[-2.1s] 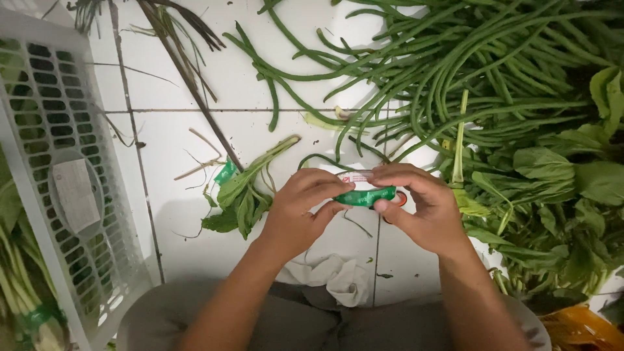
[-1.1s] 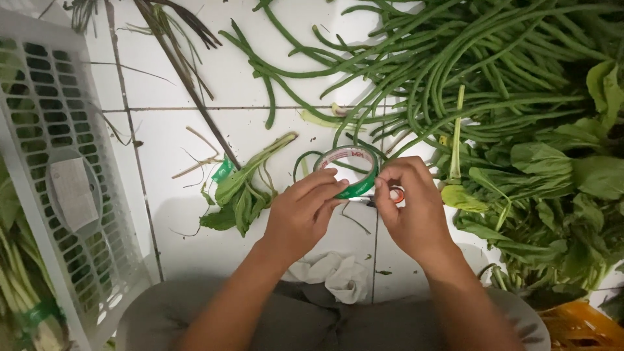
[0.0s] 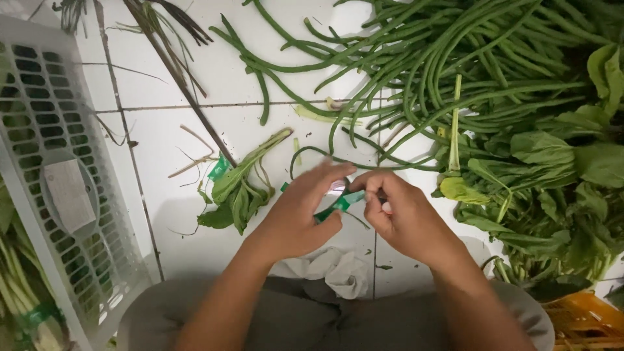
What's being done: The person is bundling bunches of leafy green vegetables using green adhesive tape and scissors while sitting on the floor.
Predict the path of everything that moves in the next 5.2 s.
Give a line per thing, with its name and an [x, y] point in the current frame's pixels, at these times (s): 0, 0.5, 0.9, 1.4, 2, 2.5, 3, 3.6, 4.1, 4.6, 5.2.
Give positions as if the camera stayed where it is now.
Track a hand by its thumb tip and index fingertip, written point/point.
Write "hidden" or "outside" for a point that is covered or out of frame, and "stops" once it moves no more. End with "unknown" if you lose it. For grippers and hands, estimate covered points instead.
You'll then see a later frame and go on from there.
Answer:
green tape roll: [330, 200] [329, 204] [332, 208] [316, 174] [326, 173] [325, 182] [330, 193] [347, 211] [329, 216] [343, 223] [343, 223]
black and orange scissors: [382, 199] [382, 199] hidden hidden hidden [384, 201] [397, 205] [387, 206] [376, 208] [379, 210] [384, 220]
cut strip of green tape: hidden hidden hidden hidden hidden hidden hidden hidden hidden [339, 180] [349, 195]
left hand: [340, 210]/[354, 170] [346, 200]/[352, 191] [350, 213]/[351, 195] [327, 180]/[329, 170] [343, 184]/[341, 188] [323, 167]/[316, 172] [325, 173]/[320, 171] [345, 193]/[343, 193] [347, 196]/[346, 193] [337, 187]/[337, 183] [340, 191]/[346, 202]
right hand: [369, 196]/[370, 199] [373, 196]/[373, 201] [386, 187]/[382, 198] [380, 187]/[375, 198] [372, 192]/[361, 191] [397, 208]/[388, 189] [418, 222]/[410, 207] [407, 234]/[397, 197] [397, 232]/[382, 201] [404, 224]/[391, 207] [378, 208]/[384, 188]

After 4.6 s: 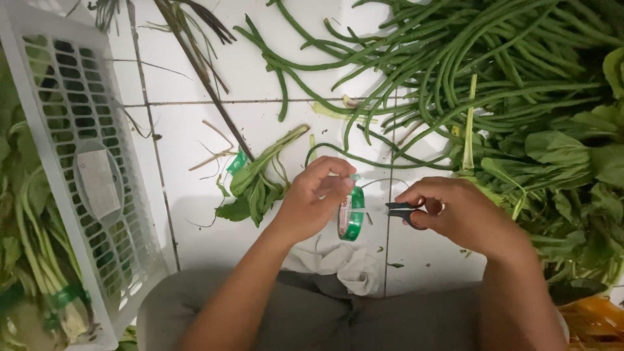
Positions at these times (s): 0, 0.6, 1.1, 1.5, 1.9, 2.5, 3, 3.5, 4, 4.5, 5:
black and orange scissors: [393, 210] [402, 222] stops
small bunch of leafy greens: [255, 175] [255, 175] [255, 175] [255, 175] [272, 162] [296, 185] [313, 200] [319, 198] [321, 190] [327, 190] [332, 190]
cut strip of green tape: [352, 178] [362, 193] [365, 201] [373, 205] [405, 205] [400, 216] [375, 225] [381, 218] [367, 193] [369, 199] [367, 193]
left hand: [349, 185]/[349, 181] [353, 189]/[358, 200] [361, 195]/[365, 207] [368, 214]/[363, 206] [294, 159]/[282, 142] [305, 167]/[321, 170] [362, 210]/[380, 207] [370, 218]/[381, 207] [362, 191]/[370, 177] [368, 193]/[374, 183] [361, 187]/[363, 178]
right hand: [416, 224]/[404, 207] [391, 207]/[398, 187] [382, 196]/[377, 196] [384, 198]/[385, 200] [409, 191]/[420, 193] [393, 209]/[406, 207] [380, 222]/[387, 223] [379, 207]/[395, 195] [381, 195]/[394, 193] [380, 197]/[372, 205] [369, 206]/[373, 209]

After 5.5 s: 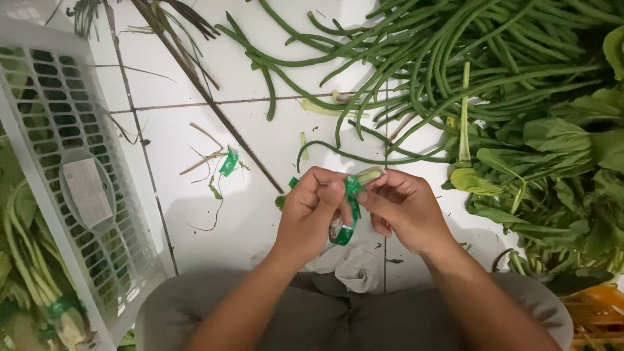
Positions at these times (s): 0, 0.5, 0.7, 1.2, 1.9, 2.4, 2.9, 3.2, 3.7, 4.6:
small bunch of leafy greens: [327, 193] [336, 198] [337, 201] [329, 197] [331, 207] [333, 207] [347, 197] [363, 140] [220, 112] [22, 233]
cut strip of green tape: [353, 187] [359, 188] [362, 185] [353, 181] [348, 183] [348, 182] [388, 185] [377, 190] hidden hidden
left hand: [337, 181]/[349, 188] [347, 184]/[350, 190] [364, 204]/[354, 191] [340, 183]/[341, 178] [337, 187]/[344, 190] [332, 182]/[344, 205] [354, 202]/[355, 189] [344, 196]/[353, 187] [209, 151]/[210, 129] [186, 201]/[170, 180]
right hand: [362, 197]/[368, 200] [370, 194]/[365, 192] [373, 191]/[370, 191] [362, 190]/[364, 199] [357, 184]/[362, 188] [355, 186]/[366, 180] [390, 188]/[388, 176] [380, 201]/[385, 191] [371, 193]/[368, 180] [419, 141]/[412, 130]

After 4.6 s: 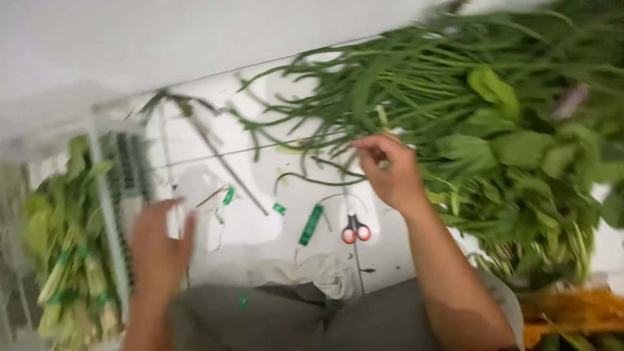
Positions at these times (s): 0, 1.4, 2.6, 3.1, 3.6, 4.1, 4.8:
leafy greens with purple root: hidden [480, 212] [480, 212] [480, 212] [487, 212] [453, 190] [235, 157]
yellow-green leaf with stalk: [437, 196] [412, 170] [421, 166] [413, 176] [424, 184] stops
left hand: [192, 218]/[181, 201] [438, 206]/[445, 198] [409, 187]/[415, 177] [404, 202]/[410, 184] [475, 235]/[505, 235] [445, 199]/[448, 196] [190, 138]/[192, 120]
right hand: [360, 157]/[352, 149] [335, 150]/[328, 138] [332, 149]/[320, 140] [329, 155]/[317, 145] [336, 155]/[321, 145] [340, 156]/[328, 145] [350, 129]/[340, 118]

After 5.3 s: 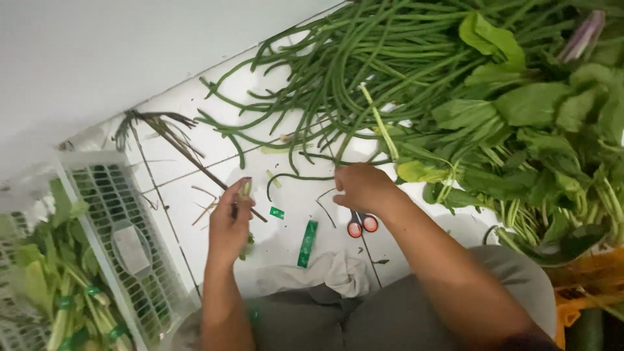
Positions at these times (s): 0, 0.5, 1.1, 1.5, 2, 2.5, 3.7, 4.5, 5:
green tape roll: [308, 244] [309, 251] [307, 232] [307, 219] [304, 215] [284, 200] [288, 204] [283, 209] [286, 211]
leafy greens with purple root: [244, 214] [242, 215] [228, 221] [223, 229] stops
left hand: [243, 200]/[244, 182] [268, 187]/[273, 173] [264, 186]/[264, 173] [306, 260]/[297, 180] [312, 251]/[299, 180] [304, 229]/[281, 169] [300, 210]/[274, 191] [298, 213]/[274, 196] [299, 214]/[274, 196]
right hand: [339, 197]/[341, 189] [319, 234]/[307, 227] [309, 216]/[296, 212] [318, 197]/[312, 189] [313, 198]/[310, 186] [315, 217]/[305, 205] [317, 216]/[315, 210] [313, 224]/[311, 218] [317, 228]/[317, 220]

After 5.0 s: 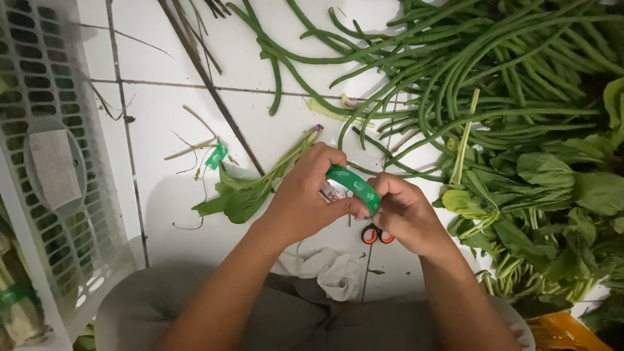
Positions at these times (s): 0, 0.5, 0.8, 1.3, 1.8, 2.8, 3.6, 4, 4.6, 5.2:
green tape roll: [350, 191] [350, 190] [351, 191] [345, 185] [340, 180] [353, 189] [342, 200] [337, 201] [332, 192] [330, 209]
left hand: [367, 201]/[344, 169] [367, 199]/[344, 167] [369, 200]/[343, 170] [364, 190]/[332, 166] [360, 184]/[329, 172] [350, 220]/[346, 196] [365, 210]/[362, 179] [363, 193]/[363, 186] [354, 182]/[354, 180] [353, 205]/[357, 204]
right hand: [375, 221]/[380, 213] [376, 219]/[378, 212] [376, 218]/[378, 213] [379, 201]/[374, 188] [371, 189]/[375, 183] [406, 175]/[404, 177] [373, 194]/[374, 190] [373, 198]/[373, 194] [364, 195]/[366, 161] [354, 211]/[345, 206]

